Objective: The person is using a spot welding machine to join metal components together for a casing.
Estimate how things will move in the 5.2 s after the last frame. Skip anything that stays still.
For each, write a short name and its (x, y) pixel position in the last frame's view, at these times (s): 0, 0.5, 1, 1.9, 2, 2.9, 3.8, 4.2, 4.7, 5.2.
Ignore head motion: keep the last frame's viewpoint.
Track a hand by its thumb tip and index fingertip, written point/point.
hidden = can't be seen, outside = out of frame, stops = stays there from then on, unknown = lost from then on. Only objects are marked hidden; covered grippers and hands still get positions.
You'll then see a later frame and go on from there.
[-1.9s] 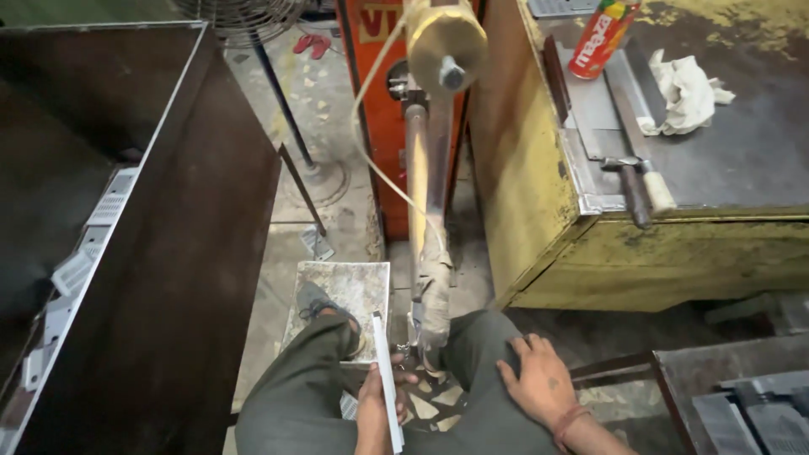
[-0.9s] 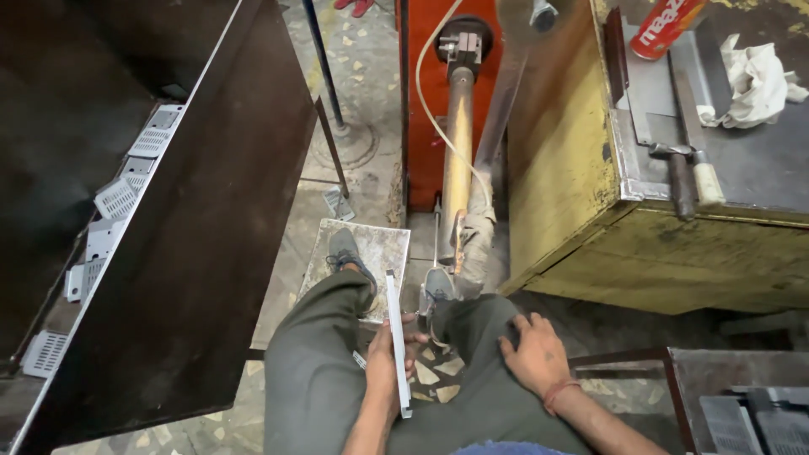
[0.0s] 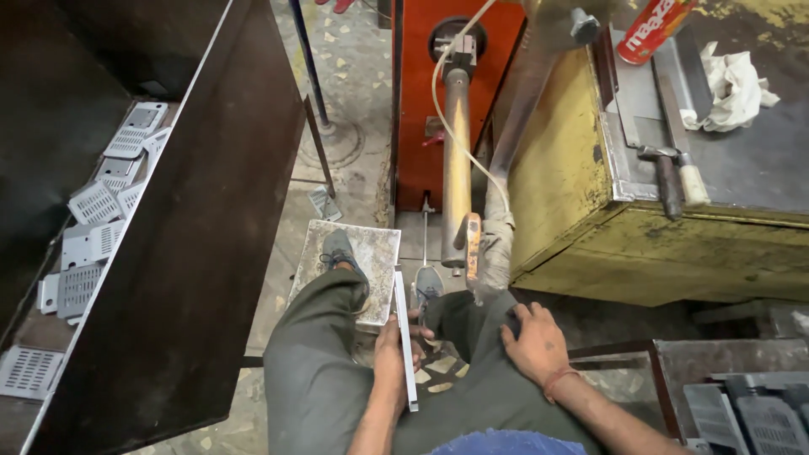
small slotted grey metal side plate: (406, 340) (418, 338) (422, 341) (431, 347) (434, 349) (457, 363) (447, 359) stops
left hand: (392, 318)/(418, 314) (401, 317)/(426, 315) (407, 316)/(433, 317) (416, 318)/(440, 323) (418, 320)/(440, 326) (446, 339)/(448, 330) (439, 337)/(438, 324) stops

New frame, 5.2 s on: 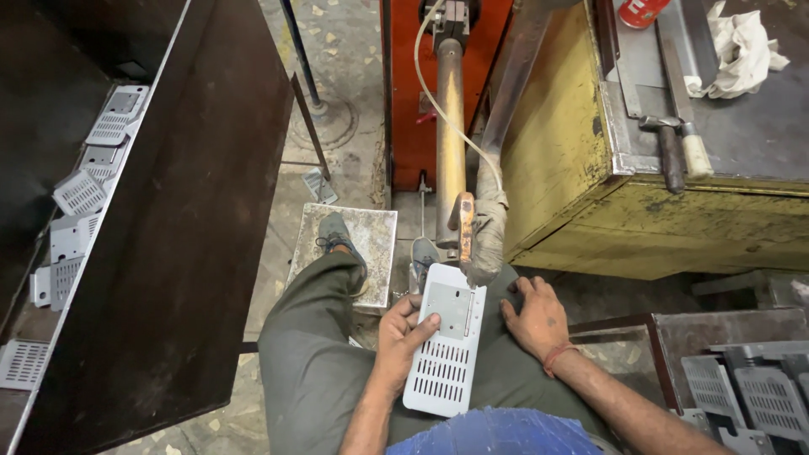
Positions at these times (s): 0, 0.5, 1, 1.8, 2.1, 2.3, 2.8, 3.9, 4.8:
small slotted grey metal side plate: (445, 340) (445, 340) (446, 339) (447, 338) (445, 328) (436, 322) (399, 335) (412, 316) (397, 332)
left hand: (437, 319)/(436, 306) (436, 317)/(436, 306) (436, 316)/(436, 305) (436, 315)/(435, 305) (431, 314)/(430, 294) (420, 308)/(422, 290) (393, 305)/(410, 288) (391, 287)/(419, 279) (383, 297)/(411, 286)

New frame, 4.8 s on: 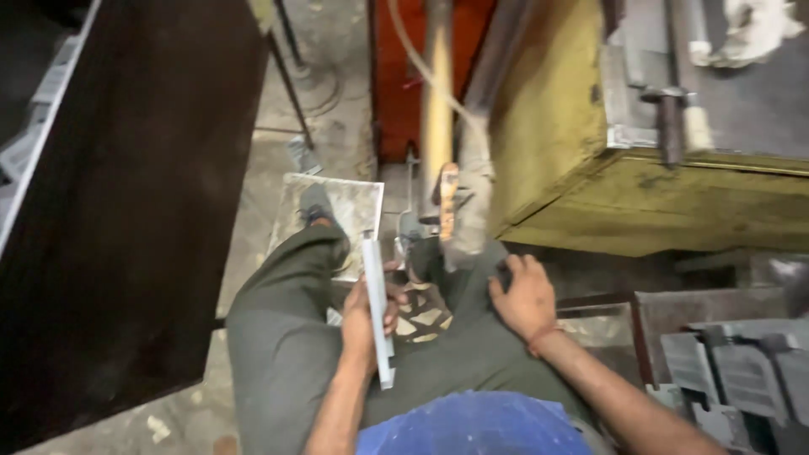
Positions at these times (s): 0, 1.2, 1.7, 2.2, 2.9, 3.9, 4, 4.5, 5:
small slotted grey metal side plate: (377, 311) hidden hidden (331, 303) (356, 315) (388, 335) (386, 333) (389, 338) (372, 326)
right hand: (493, 280)/(506, 266) (499, 287)/(513, 274) (505, 292)/(520, 276) (505, 294)/(518, 279) (507, 294)/(520, 279) (389, 352)/(391, 342) (382, 339)/(385, 336) (381, 291)/(386, 305) (384, 383)/(393, 381)

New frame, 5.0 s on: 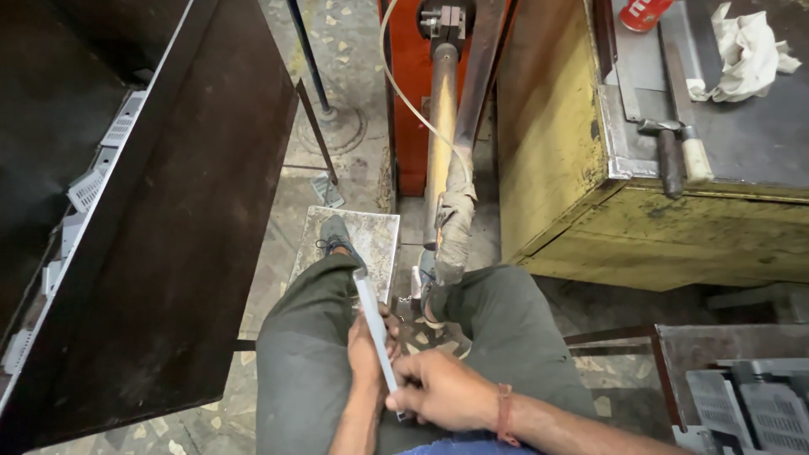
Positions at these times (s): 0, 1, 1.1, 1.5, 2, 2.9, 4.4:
right hand: (390, 396)/(399, 395) (513, 317)/(528, 305) (511, 313)/(525, 303) (509, 313)/(521, 294) (509, 314)/(520, 294) (497, 320)/(506, 303) (499, 318)/(507, 301)

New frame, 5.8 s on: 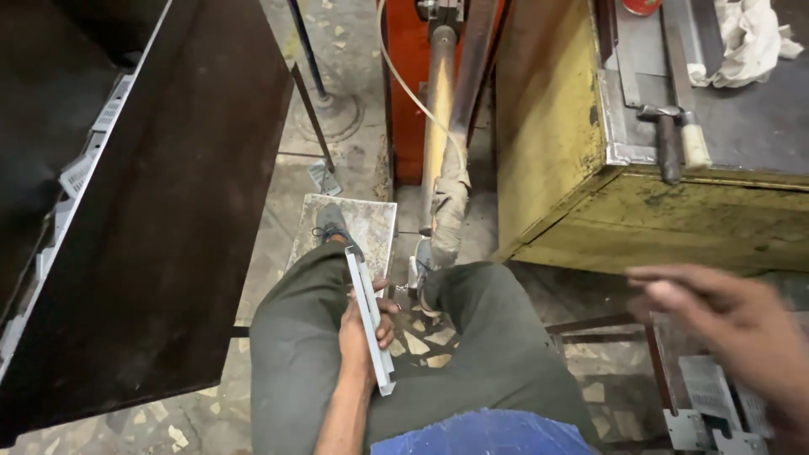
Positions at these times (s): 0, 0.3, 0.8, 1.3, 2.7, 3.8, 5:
right hand: (642, 294)/(629, 277) (612, 279)/(599, 250) (534, 305)/(528, 273) (547, 322)/(526, 261) (495, 329)/(523, 296) (488, 313)/(521, 276) (487, 312)/(518, 276)

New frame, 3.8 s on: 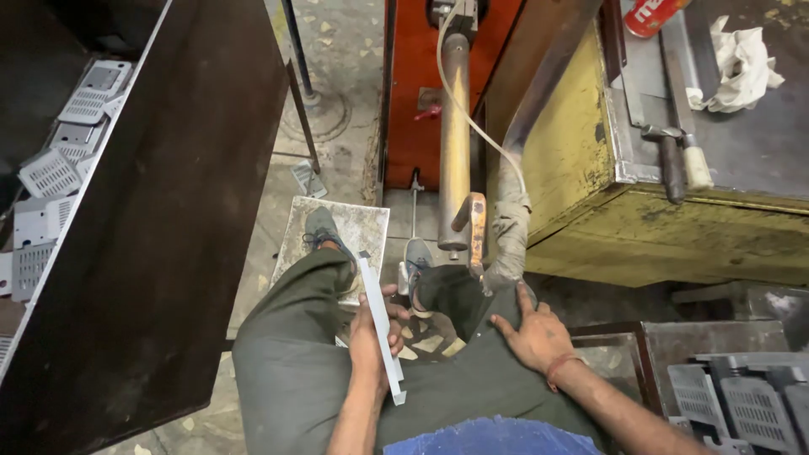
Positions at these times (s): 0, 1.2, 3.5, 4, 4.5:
small slotted grey metal side plate: (382, 329) (388, 327) hidden hidden (360, 321)
right hand: (494, 318)/(525, 281) (494, 317)/(522, 281) outside outside outside

